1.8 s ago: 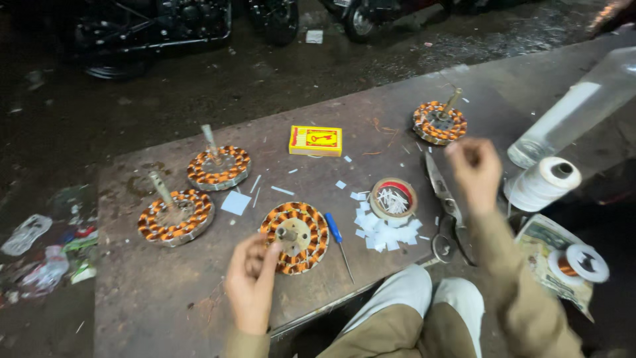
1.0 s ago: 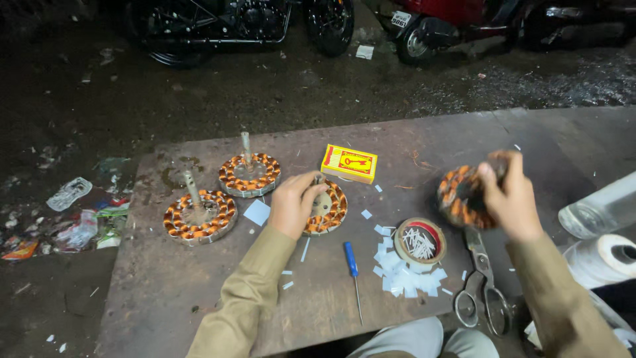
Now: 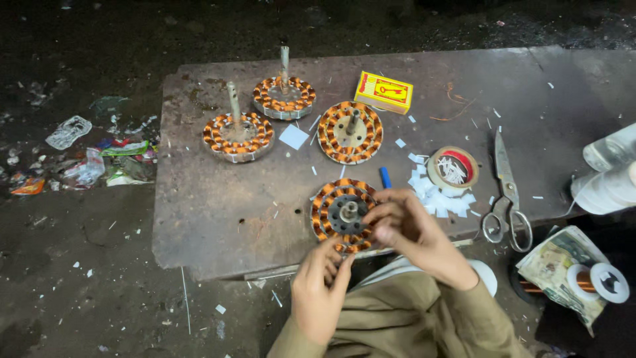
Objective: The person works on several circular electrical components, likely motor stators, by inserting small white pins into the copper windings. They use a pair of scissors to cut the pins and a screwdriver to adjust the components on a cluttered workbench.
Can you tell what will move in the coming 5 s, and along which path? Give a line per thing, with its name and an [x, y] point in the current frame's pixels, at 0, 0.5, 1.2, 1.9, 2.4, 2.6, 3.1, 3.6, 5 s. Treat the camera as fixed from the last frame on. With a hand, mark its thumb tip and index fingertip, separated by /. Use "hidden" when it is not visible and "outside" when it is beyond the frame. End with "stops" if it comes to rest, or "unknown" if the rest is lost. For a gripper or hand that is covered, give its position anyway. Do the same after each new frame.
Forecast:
left hand: [349, 260]/[337, 242] [339, 256]/[327, 235] [348, 280]/[348, 270] [348, 290]/[348, 276] [351, 298]/[351, 291] [343, 291]/[337, 279] [333, 288]/[331, 278] [308, 271]/[312, 264] [323, 288]/[325, 273]
right hand: [379, 231]/[376, 198] [368, 270]/[365, 261] [356, 270]/[362, 269] [355, 263]/[359, 262] [348, 276]/[353, 280] [355, 276]/[364, 282] [334, 282]/[350, 289] [357, 240]/[369, 245] [350, 257]/[360, 262]

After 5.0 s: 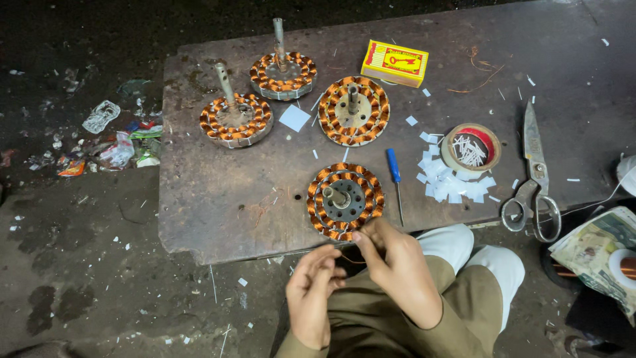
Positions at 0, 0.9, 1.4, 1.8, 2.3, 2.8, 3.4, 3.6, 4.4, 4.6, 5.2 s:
left hand: [331, 264]/[334, 249] [358, 262]/[365, 245] [327, 250]/[338, 246] [347, 233]/[352, 232] [358, 237]/[353, 234] [350, 246]/[353, 241] [349, 258]/[353, 250] [350, 264]/[349, 256] [343, 257]/[345, 251] [355, 260]/[355, 254] [344, 257]/[347, 250]
right hand: [357, 235]/[368, 239] [346, 273]/[340, 264] [338, 240]/[360, 248] [366, 225]/[357, 236] [354, 194]/[354, 204] [358, 249]/[352, 252] [360, 262]/[357, 271] [364, 252]/[357, 260] [368, 246]/[362, 257] [357, 258]/[349, 259] [353, 266]/[351, 270]

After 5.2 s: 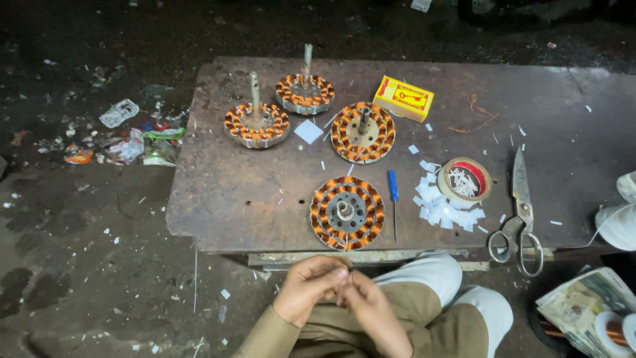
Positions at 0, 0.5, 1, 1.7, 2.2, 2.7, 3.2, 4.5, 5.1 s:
left hand: [341, 273]/[344, 266] [331, 265]/[330, 258] [345, 278]/[344, 269] [353, 293]/[350, 285] [357, 322]/[357, 307] [348, 249]/[353, 247] [347, 246]/[350, 239] [342, 239]/[354, 231] [350, 243]/[350, 239]
right hand: [348, 283]/[345, 288] [366, 260]/[362, 270] [355, 265]/[350, 270] [354, 257]/[344, 265] [355, 253]/[346, 262] [373, 232]/[377, 228] [365, 254]/[359, 243] [359, 254]/[358, 236] [361, 247]/[358, 232]

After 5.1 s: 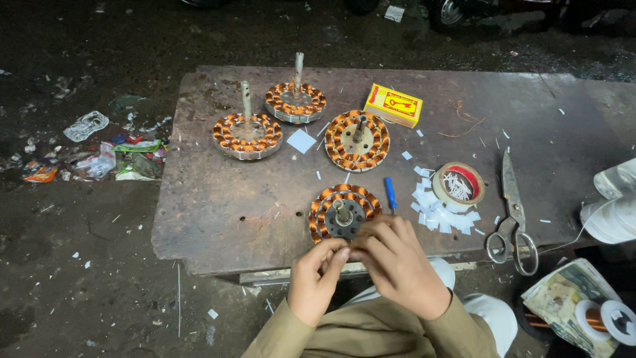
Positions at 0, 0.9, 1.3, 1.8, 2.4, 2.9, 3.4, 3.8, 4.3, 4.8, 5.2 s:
left hand: [346, 253]/[346, 250] [343, 256]/[345, 248] [342, 255]/[344, 244] [325, 263]/[318, 256] [335, 274]/[339, 258] [330, 274]/[339, 261] [336, 271]/[341, 263] [334, 266]/[346, 258] [338, 268]/[345, 263] [342, 262]/[343, 253] [341, 250]/[347, 242]
right hand: [361, 258]/[357, 243] [356, 250]/[354, 241] [355, 253]/[355, 242] [361, 250]/[363, 228] [349, 315]/[334, 293] [360, 299]/[342, 271] [366, 281]/[363, 267] [346, 276]/[350, 270] [355, 274]/[357, 266] [362, 265]/[365, 261] [360, 248]/[362, 248]

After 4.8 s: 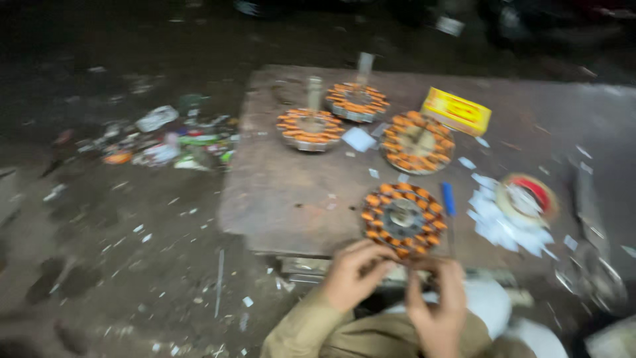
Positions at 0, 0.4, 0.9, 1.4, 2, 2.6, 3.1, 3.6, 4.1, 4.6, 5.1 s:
left hand: [391, 265]/[393, 256] [390, 253]/[397, 247] [384, 260]/[393, 247] [383, 268]/[388, 259] [386, 249]/[392, 241] [389, 250]/[396, 253] [394, 251]/[399, 252] [394, 253]/[401, 260] [385, 249]/[395, 253] [391, 251]/[400, 252] [382, 257]/[393, 252]
right hand: [413, 271]/[417, 267] [408, 255]/[412, 255] [402, 257]/[406, 252] [398, 268]/[409, 261] [425, 275]/[425, 262] [413, 242]/[409, 230] [414, 247]/[413, 238] [418, 258]/[409, 246] [417, 261]/[411, 251] [410, 242]/[408, 232] [408, 256]/[403, 247]

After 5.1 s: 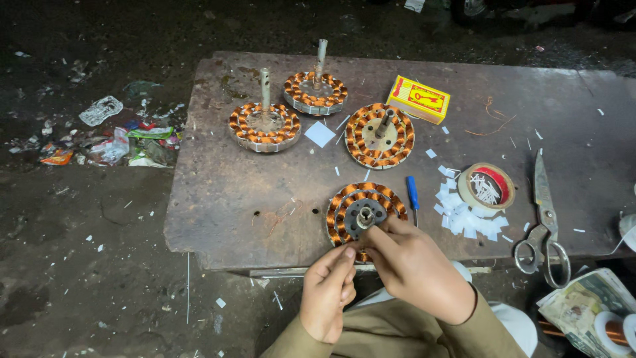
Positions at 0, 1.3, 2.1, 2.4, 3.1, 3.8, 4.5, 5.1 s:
copper-wound stator with dark gray center: [366, 218] [366, 218] [366, 218] [366, 218] [366, 218] [366, 218] [379, 216] [490, 117]
left hand: [350, 254]/[361, 247] [339, 244]/[337, 237] [348, 231]/[347, 226] [344, 225]/[345, 225] [363, 256]/[343, 237] [343, 238]/[342, 232] [375, 197]/[373, 183] [510, 83]/[506, 73]
right hand: [374, 255]/[367, 247] [427, 287]/[436, 281] [425, 291]/[431, 285] [408, 287]/[412, 280] [374, 230]/[385, 217] [382, 237]/[394, 227] [411, 294]/[416, 291] [426, 276]/[432, 278]

